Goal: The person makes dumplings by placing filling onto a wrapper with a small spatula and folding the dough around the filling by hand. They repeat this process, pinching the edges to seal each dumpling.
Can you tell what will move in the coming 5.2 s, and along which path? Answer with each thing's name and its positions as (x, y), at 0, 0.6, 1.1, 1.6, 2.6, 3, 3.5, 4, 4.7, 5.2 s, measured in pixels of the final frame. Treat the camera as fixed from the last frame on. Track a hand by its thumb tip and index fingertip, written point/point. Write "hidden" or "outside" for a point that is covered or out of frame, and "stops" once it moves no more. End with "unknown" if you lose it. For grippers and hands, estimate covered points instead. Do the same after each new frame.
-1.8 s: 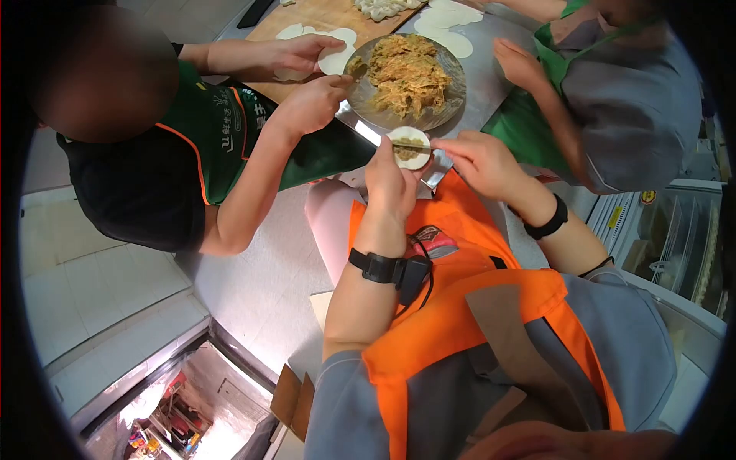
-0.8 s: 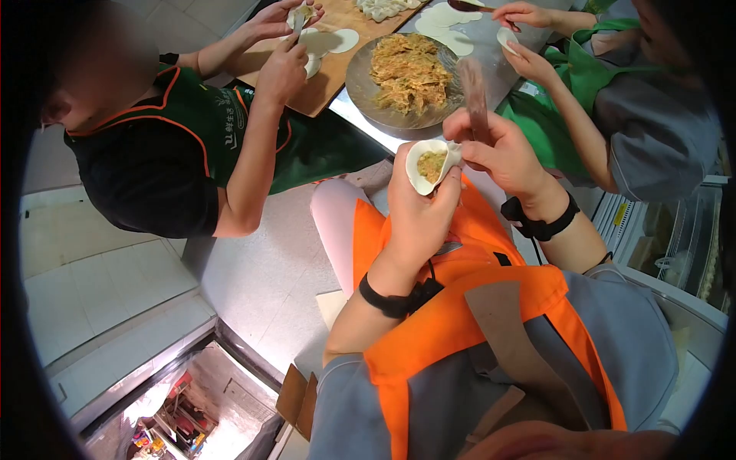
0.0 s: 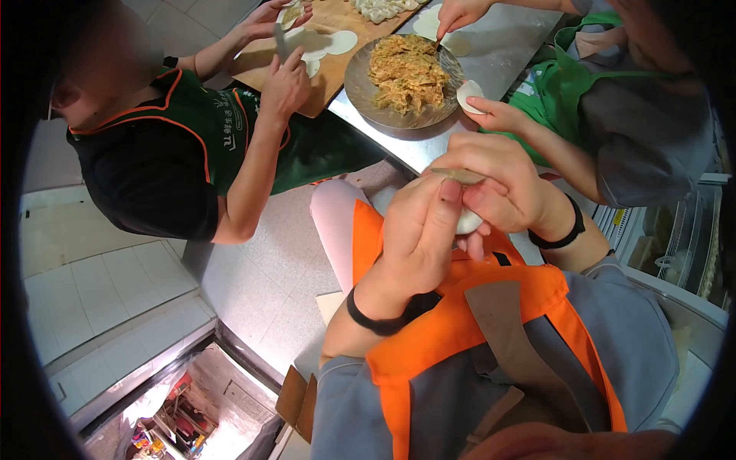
small metal spatula: (466, 177) (465, 153) (479, 97) (415, 17) (475, 40) (457, 76) (435, 100) (407, 134) (431, 121) (427, 122)
white dumpling wrapper: (466, 217) (445, 196) (439, 147) (400, 35) hidden hidden hidden hidden hidden hidden
white dumpling wrapper: hidden hidden hidden hidden (464, 60) (448, 133) (406, 154) (397, 139) (416, 134) (412, 128)
left hand: (454, 185)/(487, 199) (422, 160)/(435, 133) (420, 151)/(417, 149) (362, 109)/(365, 96) (416, 150)/(424, 145) (447, 136)/(444, 131) (399, 140)/(412, 136) (367, 130)/(394, 119) (389, 110)/(418, 117) (387, 109)/(416, 112)
right hand: (455, 197)/(445, 173) (450, 176)/(446, 177) (452, 133)/(443, 134) (406, 28)/(410, 30) (465, 52)/(476, 54) (456, 115)/(455, 114) (456, 107)/(442, 98) (443, 151)/(421, 135) (469, 121)/(455, 112) (468, 131)/(455, 121)

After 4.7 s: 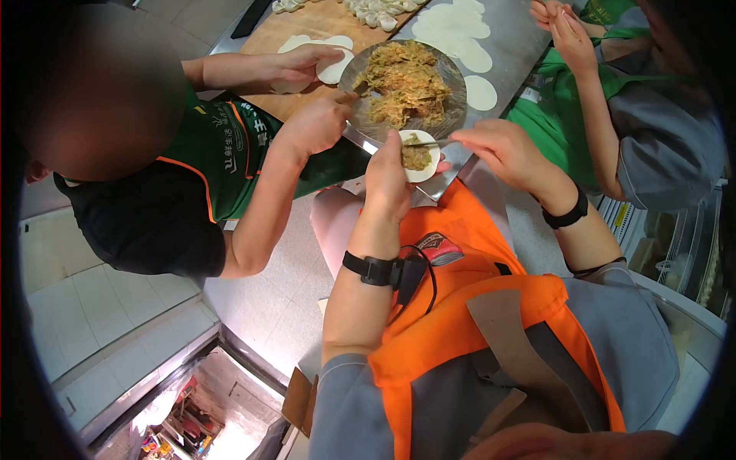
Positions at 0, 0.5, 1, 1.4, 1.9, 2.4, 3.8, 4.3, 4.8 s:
small metal spatula: (431, 143) (428, 143) (456, 148) (475, 112) (474, 186) (456, 230) (407, 19) outside hidden
white dumpling wrapper: (416, 155) (412, 148) (427, 158) (427, 181) (453, 206) (467, 265) (404, 46) outside hidden
left hand: (388, 130)/(418, 135) (385, 129)/(415, 129) (410, 143)/(440, 144) (453, 183)/(441, 164) (443, 187)/(454, 165) (466, 239)/(474, 226) (373, 147)/(390, 140) (345, 155)/(353, 152) (331, 150)/(338, 146)
right hand: (471, 142)/(457, 132) (470, 152)/(457, 142) (455, 156)/(452, 145) (455, 162)/(450, 150) (460, 193)/(468, 183) (462, 237)/(446, 219) (408, 40)/(413, 41) outside outside

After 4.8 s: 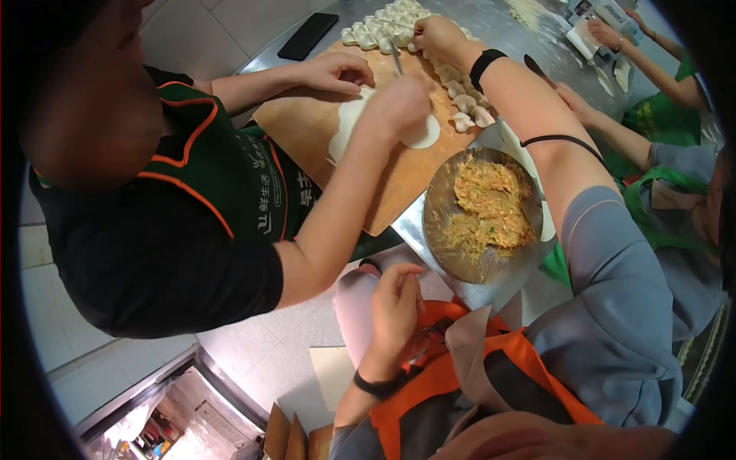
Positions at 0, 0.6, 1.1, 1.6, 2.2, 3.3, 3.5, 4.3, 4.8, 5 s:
small metal spatula: hidden hidden (571, 225) (507, 267) (496, 303) (491, 321) (512, 292) (534, 326) (536, 332) (553, 340)
white dumpling wrapper: (547, 222) (547, 222) (551, 249) (483, 316) (465, 291) (464, 308) (448, 301) (508, 336) (512, 364) (516, 374)
left hand: (411, 275)/(419, 271) (478, 309)/(486, 307) (509, 332)/(510, 330) (485, 311)/(492, 298) (453, 273)/(467, 269) (448, 303)/(466, 287) (439, 293)/(452, 282) (497, 335)/(512, 320) (510, 369)/(521, 349) (526, 374)/(524, 360)
right hand: (412, 40)/(416, 37) (544, 143)/(548, 146) (550, 247)/(556, 245) (522, 280)/(516, 268) (517, 313)/(509, 302) (516, 335)/(510, 326) (530, 306)/(525, 297) (529, 331)/(531, 326) (532, 350)/(532, 341) (537, 365)/(536, 356)

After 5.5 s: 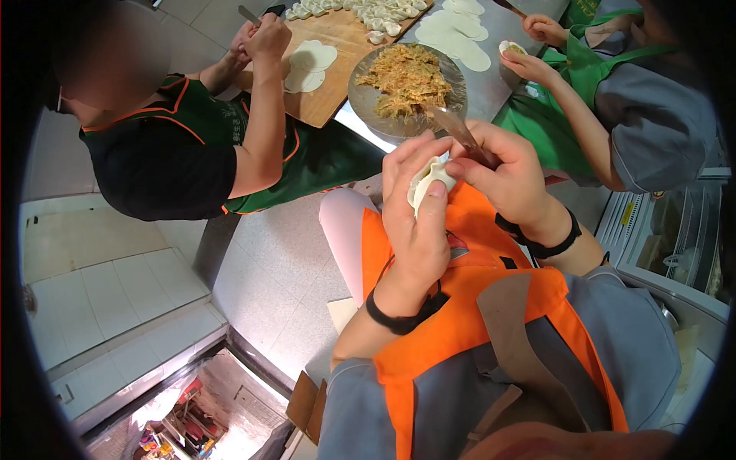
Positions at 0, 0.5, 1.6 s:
small metal spatula: (461, 135) (438, 189) (468, 99)
white dumpling wrapper: (430, 182) (468, 228) (447, 160)
left hand: (435, 179)/(441, 147) (447, 196)/(491, 196) (429, 170)/(424, 167)
right hand: (447, 164)/(457, 160) (461, 208)/(455, 182) (455, 143)/(451, 146)

